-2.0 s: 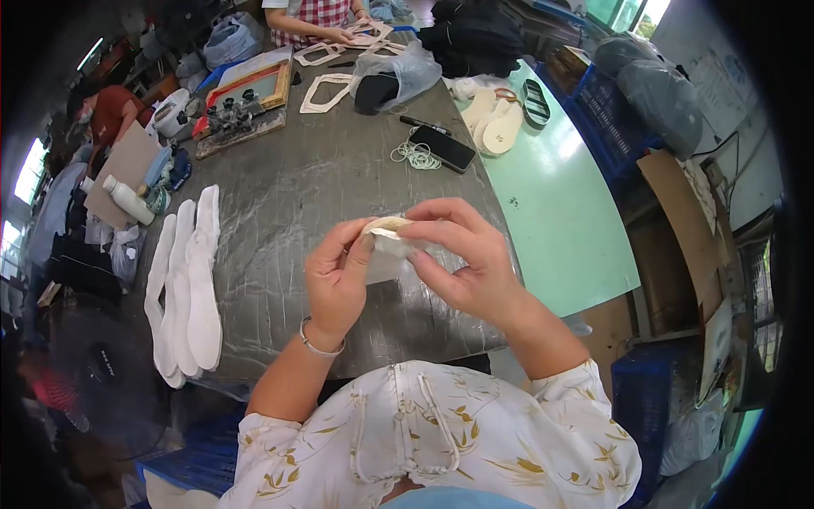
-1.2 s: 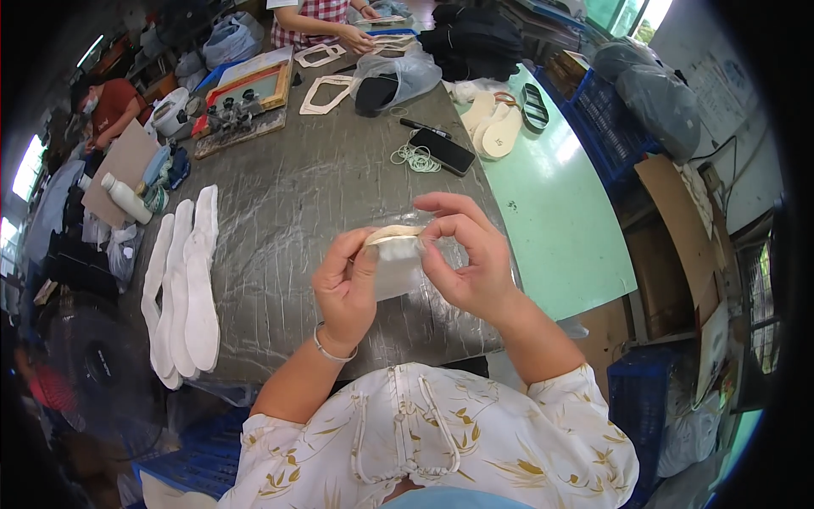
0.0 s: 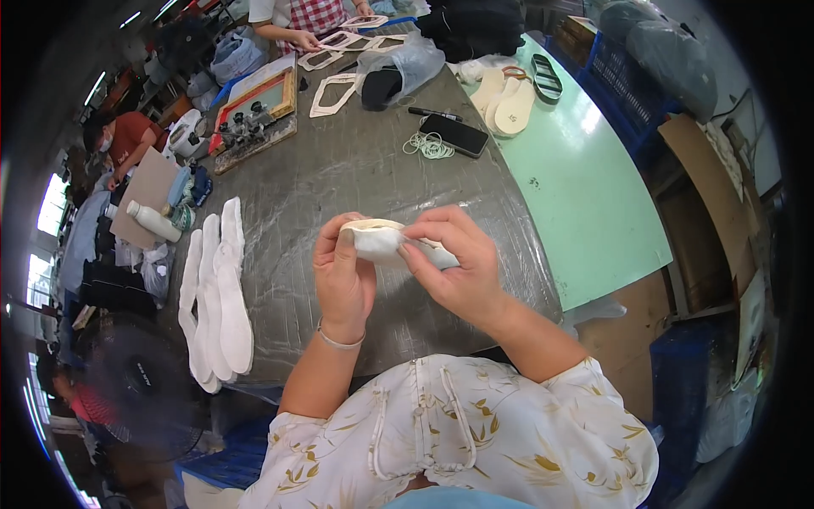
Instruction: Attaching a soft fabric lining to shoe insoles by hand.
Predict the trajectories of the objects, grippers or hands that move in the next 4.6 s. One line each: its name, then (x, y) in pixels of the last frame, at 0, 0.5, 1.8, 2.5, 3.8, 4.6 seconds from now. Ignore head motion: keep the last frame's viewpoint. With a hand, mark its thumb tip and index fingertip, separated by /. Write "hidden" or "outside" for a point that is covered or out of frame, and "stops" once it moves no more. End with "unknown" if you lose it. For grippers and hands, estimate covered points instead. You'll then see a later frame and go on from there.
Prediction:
cream insole with fur lining: (392, 243) (383, 241) (392, 254) (404, 257) (409, 259) (415, 257)
left hand: (345, 236)/(352, 221) (340, 239)/(344, 223) (384, 243)/(388, 230) (352, 249)/(365, 244) (346, 238)/(363, 237) (345, 249)/(362, 245)
right hand: (407, 250)/(409, 235) (407, 253)/(415, 245) (406, 250)/(412, 242) (413, 259)/(416, 252) (416, 260)/(412, 244) (437, 259)/(443, 253)

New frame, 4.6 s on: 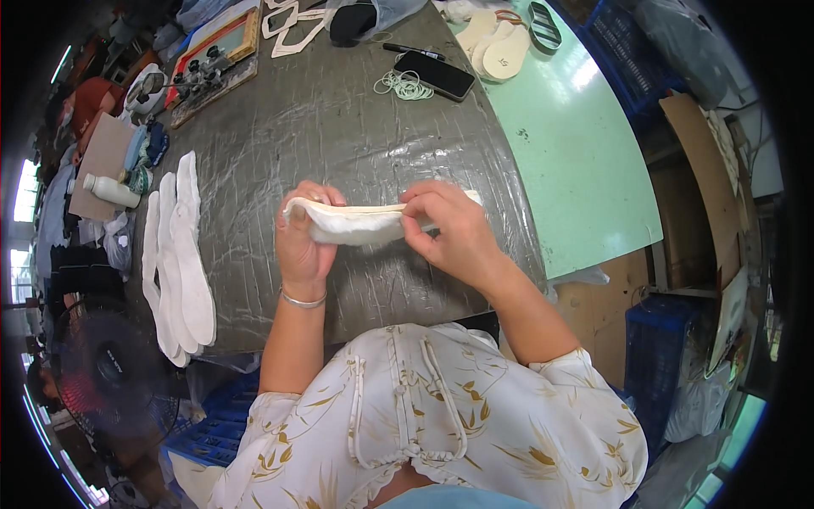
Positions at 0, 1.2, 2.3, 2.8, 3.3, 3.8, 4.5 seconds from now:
cream insole with fur lining: (382, 220) (432, 230) (436, 226) (437, 224) (448, 201) (496, 194) (546, 141)
left hand: (295, 214)/(317, 207) (392, 237)/(389, 218) (431, 226)/(434, 218) (429, 227)/(434, 216) (424, 205)/(427, 195) (472, 195)/(470, 183) (327, 253)/(320, 234)
right hand: (408, 221)/(415, 215) (403, 238)/(405, 230) (475, 232)/(479, 208) (490, 226)/(485, 205) (508, 206)/(501, 174) (505, 204)/(497, 187) (534, 160)/(542, 136)

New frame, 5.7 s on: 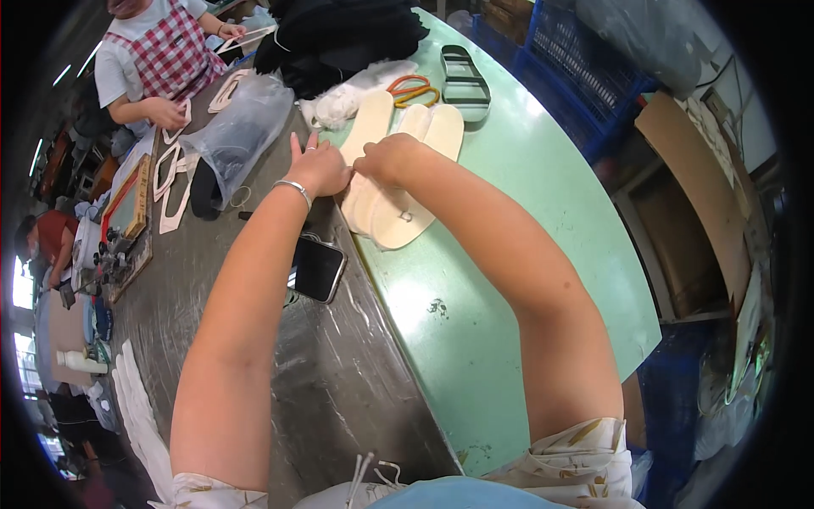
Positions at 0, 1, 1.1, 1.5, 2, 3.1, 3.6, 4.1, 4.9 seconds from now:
cream insole with fur lining: (417, 185) (476, 326) (461, 344) (465, 358) (481, 376) (473, 379) (463, 377) (464, 387) (507, 397)
stack of lined cream insoles: (385, 172) (481, 280) (472, 301) (476, 317) (496, 328) (478, 340) (466, 339) (469, 347) (518, 360)
orange and yellow scissors: (404, 93) (404, 93) (393, 101) (389, 140) (410, 185) (333, 161) (304, 190) stops
dark sole-shaped cutting die: (464, 83) (464, 83) (464, 83) (464, 83) (464, 83) (464, 83) (465, 85) (378, 110) (373, 111)
left hand: (346, 173)/(326, 152) (455, 303)/(460, 242) (465, 316)/(467, 268) (458, 341)/(476, 286) (459, 346)/(482, 291) (462, 342)/(475, 296) (462, 346)/(480, 292) (473, 353)/(482, 312) (461, 369)/(480, 311)
right hand: (394, 198)/(362, 174) (419, 131)/(413, 102) (412, 118)/(410, 88) (409, 171)/(414, 154) (441, 196)/(423, 157) (376, 166)/(361, 148) (456, 125)/(467, 114) (348, 127)/(340, 114) (495, 375)/(510, 322)

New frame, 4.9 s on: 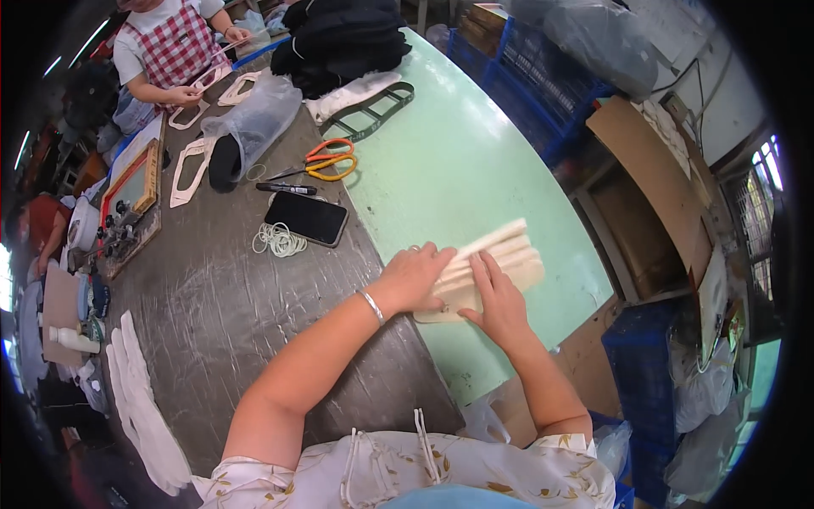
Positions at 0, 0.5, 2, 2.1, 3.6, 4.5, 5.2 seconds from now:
cream insole with fur lining: (473, 293) (455, 261) (439, 250) stops
stack of lined cream insoles: (477, 262) (450, 222) (419, 209) stops
white fur lining: (161, 433) (161, 433) (168, 421) (168, 422) (308, 324) (229, 318) (184, 303)
white fur lining: (146, 439) (146, 439) (146, 439) (146, 439) (194, 410) (225, 372) (221, 364)
white fur lining: hidden hidden (146, 468) (146, 468) (146, 468) (146, 468) (237, 431)
left hand: (436, 300)/(449, 252) (412, 256)/(414, 194) (192, 459)/(193, 457) (193, 458)/(194, 456) (243, 420)/(243, 412) (242, 458)/(231, 449) (270, 445)/(278, 442)
right hand: (465, 310)/(472, 257) (442, 272)/(437, 222) (254, 441)/(247, 429) (247, 449)/(241, 436) (400, 297)/(402, 285) (286, 284)/(284, 274) (276, 340)/(282, 342)

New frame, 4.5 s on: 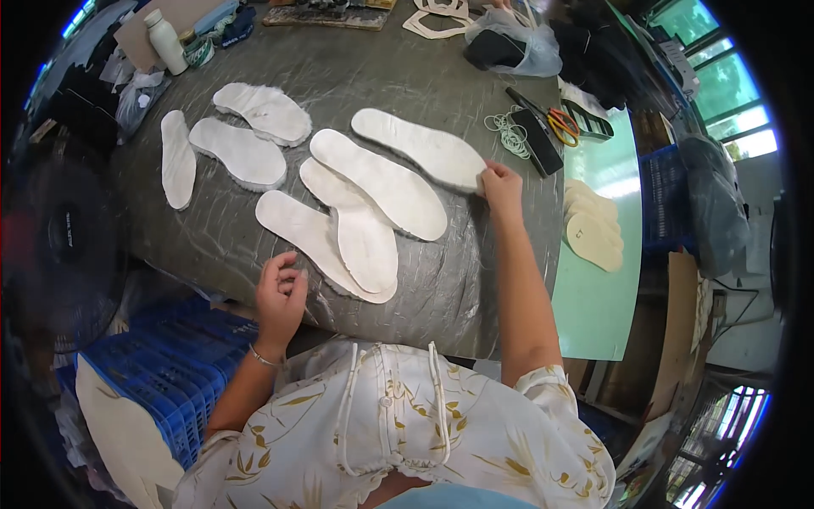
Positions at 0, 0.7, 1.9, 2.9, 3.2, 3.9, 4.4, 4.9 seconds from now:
white fur lining: (424, 148) (418, 95) stops
white fur lining: (382, 182) (381, 173) (412, 147) (413, 146) (413, 146) (415, 146) (402, 116) (415, 119)
white fur lining: (359, 229) (359, 229) (383, 235) (376, 219) (402, 225) (416, 209) (411, 165) (427, 179)
white fur lining: (314, 242) (325, 244) (357, 268) stops
left hand: (302, 275)/(295, 258) (357, 282)/(359, 285) (321, 191)/(320, 193) (310, 180)/(319, 178) (264, 173)/(266, 164) (345, 154)/(338, 149) (328, 108)/(330, 107) (342, 119)/(343, 116)
right hand: (485, 170)/(481, 161) (455, 199)/(451, 205) (477, 141)/(472, 137) (438, 261)/(435, 267) (447, 255)/(443, 261) (481, 201)/(478, 200) (471, 157)/(468, 160) (485, 167)/(484, 165)

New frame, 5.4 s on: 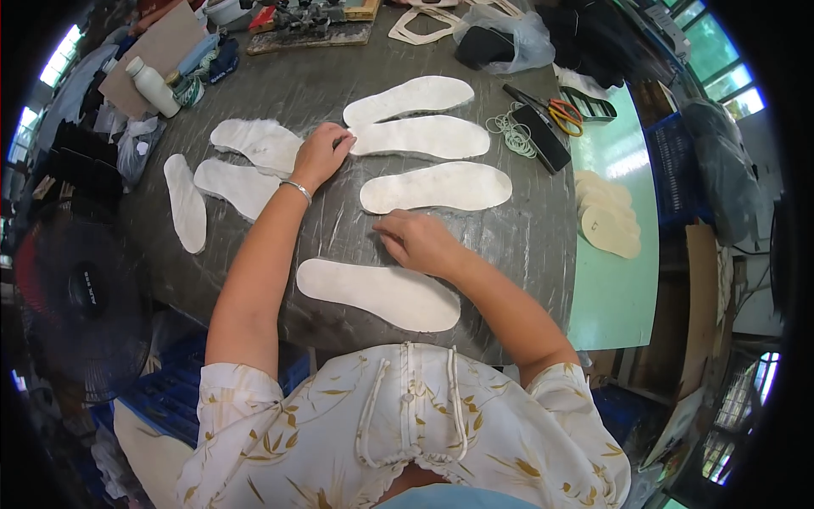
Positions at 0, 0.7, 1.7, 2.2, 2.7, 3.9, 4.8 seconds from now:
cream insole marked ST: (175, 476) (175, 476) (175, 476) (178, 478) (146, 465) (138, 467) outside
left hand: (348, 142)/(347, 139) (341, 129)/(334, 115) (318, 325)/(310, 308) (202, 452)/(185, 458) (123, 474)/(126, 473) (123, 489)/(122, 486) (108, 501)/(96, 494)
right hand: (389, 241)/(380, 229) (418, 258)/(418, 251) (567, 259)/(565, 269) (432, 263)/(426, 251) (452, 279)/(446, 267) (211, 440)/(201, 430) unknown

